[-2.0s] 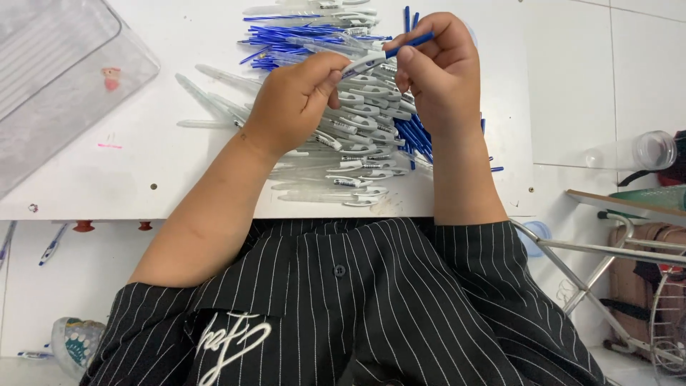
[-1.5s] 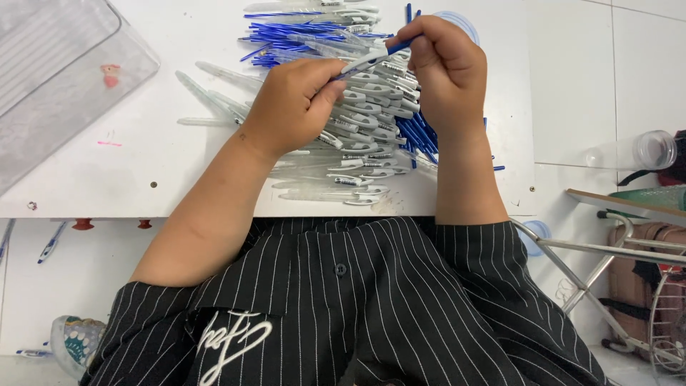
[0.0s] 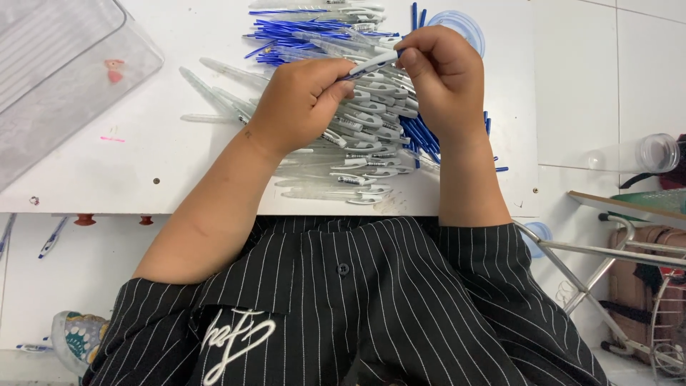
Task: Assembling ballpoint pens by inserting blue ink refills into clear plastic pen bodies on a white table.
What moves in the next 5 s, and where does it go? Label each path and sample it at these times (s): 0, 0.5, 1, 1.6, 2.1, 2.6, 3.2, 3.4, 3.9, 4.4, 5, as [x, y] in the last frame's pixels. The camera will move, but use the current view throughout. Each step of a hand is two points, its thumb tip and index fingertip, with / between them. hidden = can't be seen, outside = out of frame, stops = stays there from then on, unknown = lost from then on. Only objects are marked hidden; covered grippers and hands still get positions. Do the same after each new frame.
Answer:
clear pen body with white clip: [362, 68] [148, 28] [88, 42] [18, 57] stops
clear pen body with white clip: hidden hidden hidden [386, 51] [335, 15] [340, 25] [337, 20] [337, 23] [342, 29] [344, 30] [362, 52]
small metal spring: hidden hidden hidden hidden hidden hidden hidden hidden hidden [457, 65] [391, 49]
left hand: [349, 84]/[347, 97] [166, 17]/[161, 5] unknown
right hand: [407, 50]/[400, 48] [499, 16]/outside [403, 44]/[401, 32] [433, 39]/[419, 35] [458, 42]/[458, 40] [464, 34]/[465, 41] [472, 39]/[473, 31] [463, 72]/[471, 81] [455, 79]/[459, 85] [462, 64]/[472, 63] [399, 57]/[396, 51]

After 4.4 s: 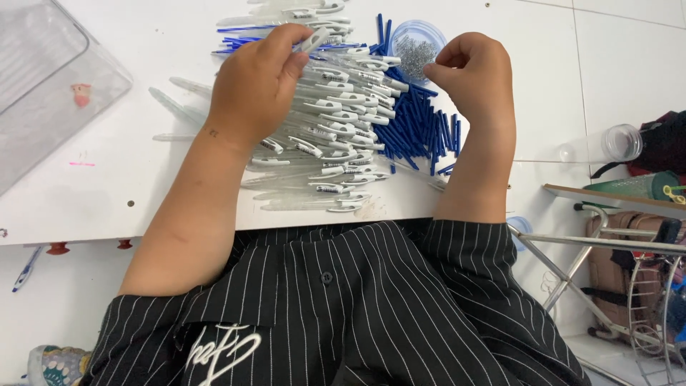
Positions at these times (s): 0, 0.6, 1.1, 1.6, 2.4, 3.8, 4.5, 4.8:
clear pen body with white clip: [311, 43] [329, 63] [331, 60] [313, 45] [278, 15] [304, 28] [319, 43] [308, 34]
small metal spring: [423, 71] [356, 60] hidden hidden hidden hidden hidden hidden
thin blue ink refill: hidden hidden hidden hidden hidden [372, 3] [352, 18] hidden
left hand: [303, 54]/[308, 38] [311, 65]/[318, 75] [314, 61]/[323, 69] [221, 8]/outside [262, 23]/[281, 9] [288, 37]/[306, 27] [304, 49]/[321, 43] [291, 44]/[307, 37]
right hand: [428, 70]/[438, 68] [365, 67]/[361, 61] [403, 56]/[401, 32] [363, 41]/[355, 45] [368, 39]/[357, 39] [375, 12]/outside [352, 43]/[350, 12] [452, 96]/[455, 99]

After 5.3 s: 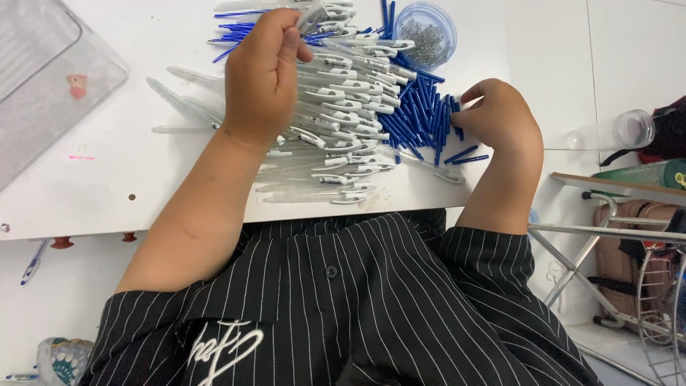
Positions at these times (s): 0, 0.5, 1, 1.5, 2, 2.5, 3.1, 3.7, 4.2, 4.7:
clear pen body with white clip: [309, 19] [314, 27] [332, 46] [335, 52] [334, 67] [338, 62] [336, 63] [189, 31] hidden hidden
blue plastic pen plunger: [456, 116] [449, 103] [451, 51] [388, 30] [377, 45] [368, 47] [365, 50] hidden hidden hidden
left hand: [291, 33]/[306, 26] [296, 36]/[313, 36] [316, 50]/[330, 49] [321, 56]/[333, 59] [333, 80]/[346, 41] [338, 80]/[338, 37] [336, 80]/[335, 29] [201, 29]/outside [13, 5]/outside [323, 73]/[334, 49]
right hand: [458, 116]/[461, 104] [447, 101]/[456, 111] [497, 14]/[484, 28] [435, 2]/[424, 23] [399, 35]/[396, 30] [373, 42]/[368, 35] [373, 43]/[369, 45] [465, 23]/[461, 1] [386, 44]/[388, 40] [343, 63]/[348, 52]

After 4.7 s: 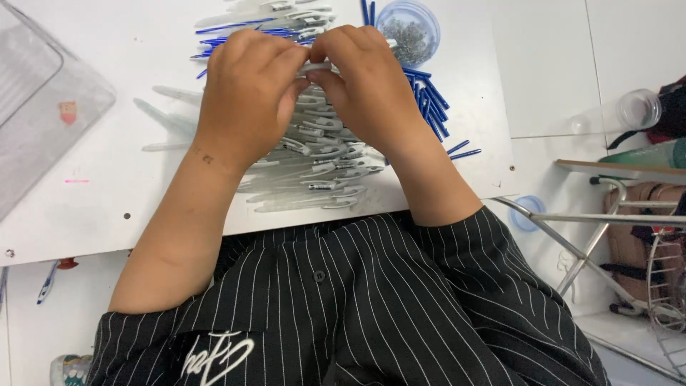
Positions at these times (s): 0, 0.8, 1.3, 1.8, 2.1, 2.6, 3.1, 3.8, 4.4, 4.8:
clear pen body with white clip: [311, 69] [285, 61] [301, 72] [302, 73] [306, 72] [293, 69] [290, 64] [305, 75] [310, 87] [310, 93]
small metal spring: hidden hidden [368, 45] [329, 56] [329, 61] hidden hidden hidden hidden hidden
blue plastic pen plunger: [458, 147] [458, 147] [458, 147] [458, 147] [458, 147] [458, 147] [452, 149] [424, 90] [344, 84] [330, 89]
left hand: [299, 80]/[307, 56] [281, 72]/[286, 57] [297, 80]/[306, 63] [299, 84]/[306, 65] [299, 83]/[308, 66] [293, 79]/[300, 63] [287, 75]/[294, 61] [302, 85]/[310, 66] [309, 99]/[317, 84] [313, 105]/[309, 55]
right hand: [319, 69]/[321, 58] [427, 41]/[426, 40] [389, 38]/[382, 35] [344, 54]/[337, 57] [344, 58]/[337, 63] [391, 56]/[391, 41] [468, 148]/[458, 139] [448, 91]/[444, 88] [372, 76]/[365, 79] [346, 78]/[340, 73]

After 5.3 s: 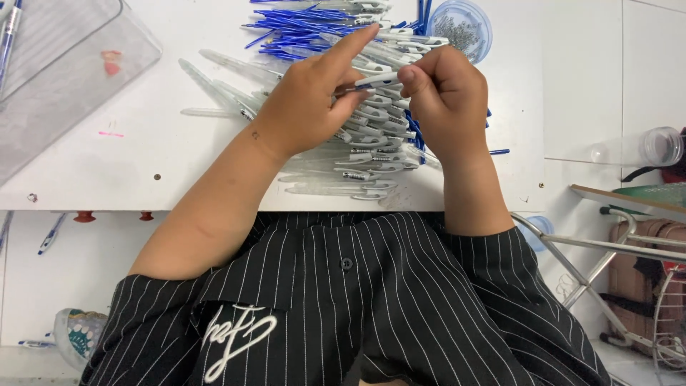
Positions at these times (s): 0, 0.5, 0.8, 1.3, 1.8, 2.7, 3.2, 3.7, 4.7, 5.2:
clear pen body with white clip: [367, 81] [372, 81] [373, 81] [320, 15] [310, 5] outside [326, 5] [329, 8] [319, 38] [356, 56]
blue plastic pen plunger: [498, 152] [498, 152] [498, 152] [498, 152] [498, 152] [498, 152] [498, 152] [498, 152] [498, 152] [471, 77]
left hand: [364, 96]/[374, 30] [360, 95]/[367, 85] [363, 97]/[369, 78] [306, 33]/[314, 17] outside [288, 5]/outside [320, 30]/[321, 6] [320, 31]/[325, 10] [333, 38]/[312, 55] [350, 66]/[345, 65]
right hand: [407, 66]/[414, 84] [433, 69]/[430, 67] [411, 82]/[401, 70] [431, 77]/[426, 75] [332, 14]/[333, 17] unknown

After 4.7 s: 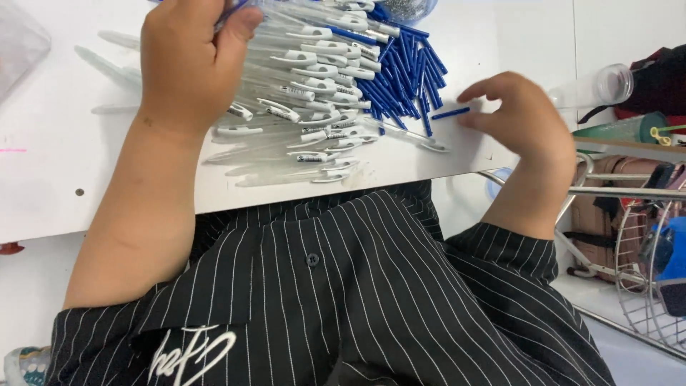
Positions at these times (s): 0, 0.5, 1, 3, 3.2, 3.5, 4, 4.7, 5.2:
clear pen body with white clip: [234, 6] [280, 24] [278, 23] hidden hidden hidden hidden hidden hidden
blue plastic pen plunger: [450, 113] [416, 37] [330, 16] hidden hidden hidden hidden hidden hidden
clear pen body with white clip: hidden hidden hidden hidden hidden [314, 18] outside [282, 1] [285, 2]
left hand: [251, 5]/[230, 28] [275, 38]/[270, 37] [277, 41]/[269, 30] unknown
right hand: [463, 117]/[460, 102] [445, 40]/[439, 32] [365, 15]/[354, 12] outside [387, 20]/[384, 9] [348, 28]/[349, 24] outside outside outside

